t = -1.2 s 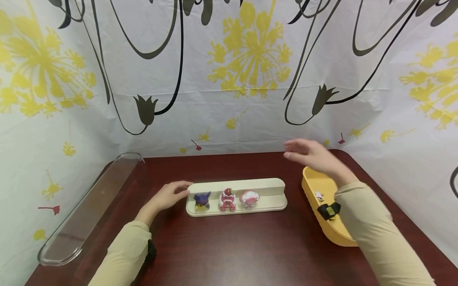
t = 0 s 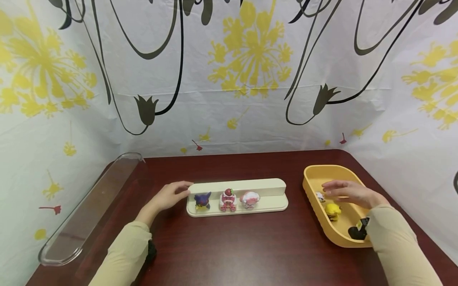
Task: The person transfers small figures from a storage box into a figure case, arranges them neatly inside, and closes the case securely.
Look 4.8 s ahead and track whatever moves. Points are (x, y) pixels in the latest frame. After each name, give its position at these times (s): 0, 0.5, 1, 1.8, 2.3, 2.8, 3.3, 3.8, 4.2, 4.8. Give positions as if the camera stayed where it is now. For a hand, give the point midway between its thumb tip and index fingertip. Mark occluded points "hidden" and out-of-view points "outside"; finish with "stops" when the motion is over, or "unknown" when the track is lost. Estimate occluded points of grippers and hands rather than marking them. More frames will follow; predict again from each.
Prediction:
small white and blue figure: (321, 197) (320, 196) (319, 195) (322, 185) (323, 174) (304, 162) (270, 172) (267, 187) (268, 195) (268, 200)
right hand: (330, 190) (325, 196) (322, 196) (326, 184) (328, 172) (309, 160) (275, 170) (271, 185) (272, 193) (272, 198)

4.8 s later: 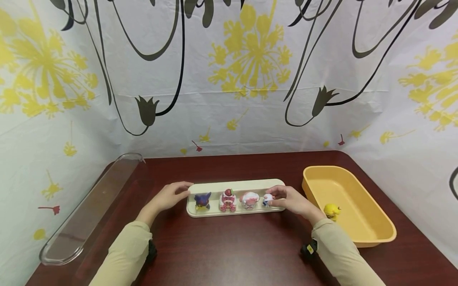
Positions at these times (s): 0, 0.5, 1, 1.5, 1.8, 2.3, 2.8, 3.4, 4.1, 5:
right hand: (272, 199) (270, 199) (269, 197) (271, 196) (273, 196) (274, 195) (286, 166) (332, 155) (337, 200) (334, 209)

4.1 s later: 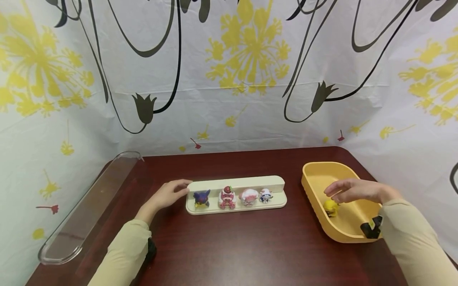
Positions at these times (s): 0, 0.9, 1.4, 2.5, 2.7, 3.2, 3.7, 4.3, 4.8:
yellow and black figure: (331, 207) (329, 207) (329, 206) (321, 177) (312, 174) (284, 180) (282, 190) (281, 194) (280, 195)
right hand: (336, 196) (333, 205) (333, 205) (326, 171) (318, 169) (288, 176) (285, 187) (285, 192) (284, 193)

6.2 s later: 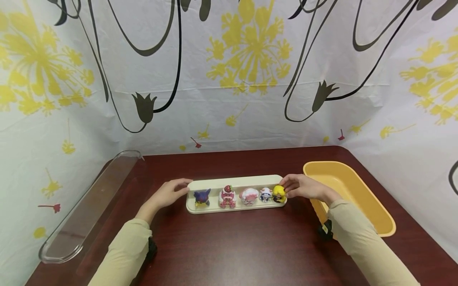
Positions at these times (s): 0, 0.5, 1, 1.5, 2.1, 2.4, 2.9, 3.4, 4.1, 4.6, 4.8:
clear plastic case cover: (99, 207) (99, 207) (99, 207) (99, 207) (99, 207) (99, 207) (99, 207) (99, 207) (102, 206) (106, 206) (110, 204)
right hand: (287, 191) (286, 192) (285, 191) (286, 190) (289, 181) (292, 176) (297, 190) (294, 200) stops

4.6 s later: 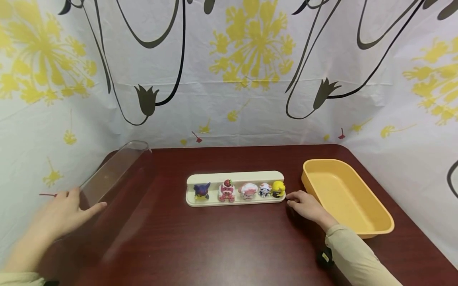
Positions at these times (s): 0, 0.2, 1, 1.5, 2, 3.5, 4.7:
clear plastic case cover: (107, 196) (111, 194) (132, 177) (156, 161) (189, 156) (238, 157) (238, 166)
left hand: (95, 198) (95, 193) (108, 170) (125, 158) (157, 151) (219, 144) (224, 150)

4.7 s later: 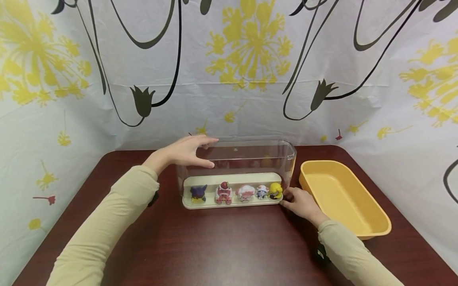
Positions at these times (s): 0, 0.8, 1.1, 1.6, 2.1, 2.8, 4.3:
clear plastic case cover: (235, 168) (236, 171) (236, 174) stops
left hand: (221, 152) (222, 155) (223, 159) (222, 161) (225, 160) (222, 160) (223, 166)
right hand: (286, 199) (286, 199) (286, 199) (286, 199) (286, 199) (277, 209) (280, 209)

